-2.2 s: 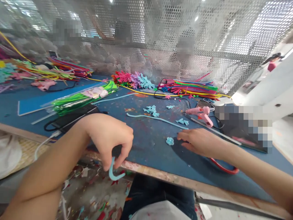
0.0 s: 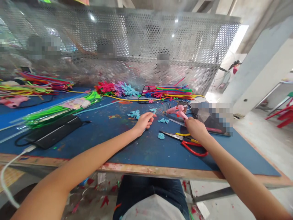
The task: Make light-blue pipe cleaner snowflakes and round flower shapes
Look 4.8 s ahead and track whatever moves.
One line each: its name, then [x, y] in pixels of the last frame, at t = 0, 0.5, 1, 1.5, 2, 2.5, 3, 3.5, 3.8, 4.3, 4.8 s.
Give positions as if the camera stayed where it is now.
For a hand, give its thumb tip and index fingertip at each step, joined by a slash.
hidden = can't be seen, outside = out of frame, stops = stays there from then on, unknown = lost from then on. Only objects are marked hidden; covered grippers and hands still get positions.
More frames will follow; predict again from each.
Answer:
long light-blue pipe cleaner: [152, 114] [147, 123] [147, 130] [165, 128] [144, 150] [161, 164] [156, 160] [159, 160] [130, 153] [123, 148] [120, 142]
translucent white plastic strip: [180, 123] [179, 121] [166, 114] [183, 117] [172, 119] [169, 123] [170, 119] [178, 120] [180, 121] [185, 125] [186, 129]
left hand: [154, 114]/[156, 116] [155, 114]/[157, 112] [160, 104]/[161, 101] [136, 100]/[137, 100] [156, 107]/[160, 110] [164, 115]/[167, 115] [163, 116]/[163, 111] [162, 117]/[163, 116] [161, 118]/[162, 117] [162, 120]/[163, 119] [162, 120]/[163, 120]
right hand: [187, 125]/[187, 125] [187, 126]/[183, 123] [159, 111]/[163, 115] [185, 97]/[184, 103] [166, 110]/[166, 117] [160, 118]/[163, 123] [164, 115]/[169, 122] unknown

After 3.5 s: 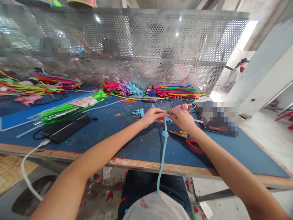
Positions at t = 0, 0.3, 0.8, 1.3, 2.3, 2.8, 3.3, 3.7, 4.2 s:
long light-blue pipe cleaner: [163, 156] [135, 148] [129, 144] [126, 138] [188, 64] [180, 83] [180, 95] [178, 62] [176, 158]
translucent white plastic strip: [183, 117] [185, 118] [190, 122] [190, 126] [177, 123] [177, 124] [179, 121] [188, 122] [188, 116]

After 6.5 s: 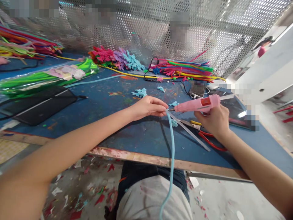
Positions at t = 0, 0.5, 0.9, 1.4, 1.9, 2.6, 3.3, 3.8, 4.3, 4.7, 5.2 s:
long light-blue pipe cleaner: [173, 161] [172, 160] [172, 160] [172, 160] [170, 159] [170, 157] [224, 108] [194, 89] [184, 89] [174, 91] [160, 90]
translucent white plastic strip: [189, 131] [189, 133] [189, 133] [189, 134] [188, 128] [187, 126] [190, 127] [191, 126] [195, 129] [183, 103] [186, 88]
pink hot glue gun: [201, 105] [202, 105] [202, 105] [202, 106] [211, 100] [204, 93] stops
left hand: [166, 110]/[168, 108] [166, 110]/[168, 108] [166, 110]/[168, 108] [166, 110]/[168, 108] [166, 108]/[167, 106] [166, 107]/[166, 105] [170, 107]/[169, 106] [169, 109]/[170, 106] [169, 110]/[172, 111] [162, 95]/[163, 93] [155, 80]/[155, 77]
right hand: [197, 110]/[200, 107] [198, 110]/[201, 109] [199, 110]/[200, 109] [198, 110]/[202, 111] [204, 106]/[208, 109] [212, 98]/[219, 90] [177, 105]/[175, 105] [170, 107]/[170, 109] [170, 108]/[172, 114] [187, 108]/[187, 116] [158, 101]/[157, 89]

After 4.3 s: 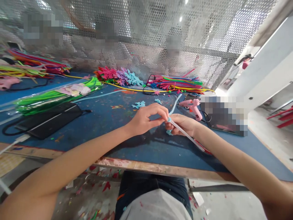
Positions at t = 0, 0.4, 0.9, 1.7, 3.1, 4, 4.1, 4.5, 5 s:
long light-blue pipe cleaner: [176, 103] [168, 105] [157, 104] [157, 100] [203, 88] [178, 120] [180, 120] [156, 101] [161, 112]
translucent white plastic strip: [187, 135] [175, 115] [177, 102] [188, 106] [163, 106] [199, 138] [193, 138] [188, 96] [186, 124]
left hand: [165, 120]/[167, 121] [159, 108]/[159, 107] [152, 97]/[153, 94] [154, 101]/[153, 98] [156, 106]/[155, 103] [157, 114]/[156, 107] [158, 114]/[156, 107] [153, 101]/[143, 101] [157, 113]/[148, 106]
right hand: [166, 119]/[168, 123] [178, 118]/[179, 124] [155, 113]/[154, 103] [161, 101]/[160, 107] [165, 107]/[165, 110] [167, 113]/[165, 114] [166, 113]/[164, 113] [162, 106]/[160, 109] [168, 113]/[167, 115]

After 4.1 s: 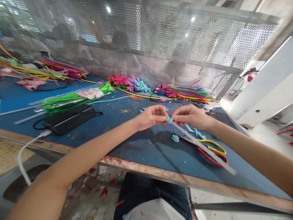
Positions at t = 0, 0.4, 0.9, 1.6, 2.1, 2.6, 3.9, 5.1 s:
long light-blue pipe cleaner: [187, 126] [165, 107] [170, 118] [169, 111] [167, 118] [170, 113] [169, 120] [173, 116]
translucent white plastic strip: [200, 144] [195, 105] [193, 131] [192, 114] [173, 120] [223, 137] [207, 160] [183, 120]
left hand: [167, 120]/[165, 113] [163, 108]/[153, 107] [166, 118]/[158, 112] [166, 111]/[156, 108] [163, 119]/[162, 117] [165, 114]/[154, 108] [165, 118]/[152, 111] [168, 116]/[160, 117]
right hand: [174, 119]/[172, 119] [170, 113]/[168, 115] [177, 120]/[175, 122] [178, 117]/[177, 120] [179, 122]/[178, 125] [174, 113]/[172, 117] [173, 121]/[173, 126] [177, 119]/[181, 123]

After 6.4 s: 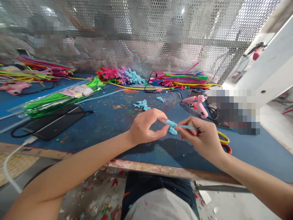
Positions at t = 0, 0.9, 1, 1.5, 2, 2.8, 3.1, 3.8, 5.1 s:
long light-blue pipe cleaner: [175, 125] [174, 124] [173, 125] [176, 124] [174, 130] [171, 132] [171, 129] [168, 131] [166, 131]
translucent white plastic strip: [181, 127] [180, 127] [180, 128] [183, 127] [187, 133] [203, 130] [206, 130] [201, 136] [195, 121]
pink hot glue gun: [196, 103] [196, 103] [196, 103] [196, 103] [196, 103] [196, 103] [196, 103] [196, 103] [179, 101]
left hand: [167, 126]/[168, 121] [168, 127]/[168, 120] [169, 129]/[168, 120] [174, 130]/[173, 119] [165, 114]/[178, 131] [179, 140]/[180, 127] [182, 135]/[178, 129] [172, 123]/[169, 132] [168, 112]/[167, 127]
right hand: [179, 129]/[194, 137] [178, 129]/[195, 137] [177, 129]/[193, 136] [180, 124]/[191, 127] [178, 133]/[186, 138] [174, 135]/[175, 129] [176, 133]/[174, 121] [207, 101]/[198, 95] [183, 105]/[184, 101]

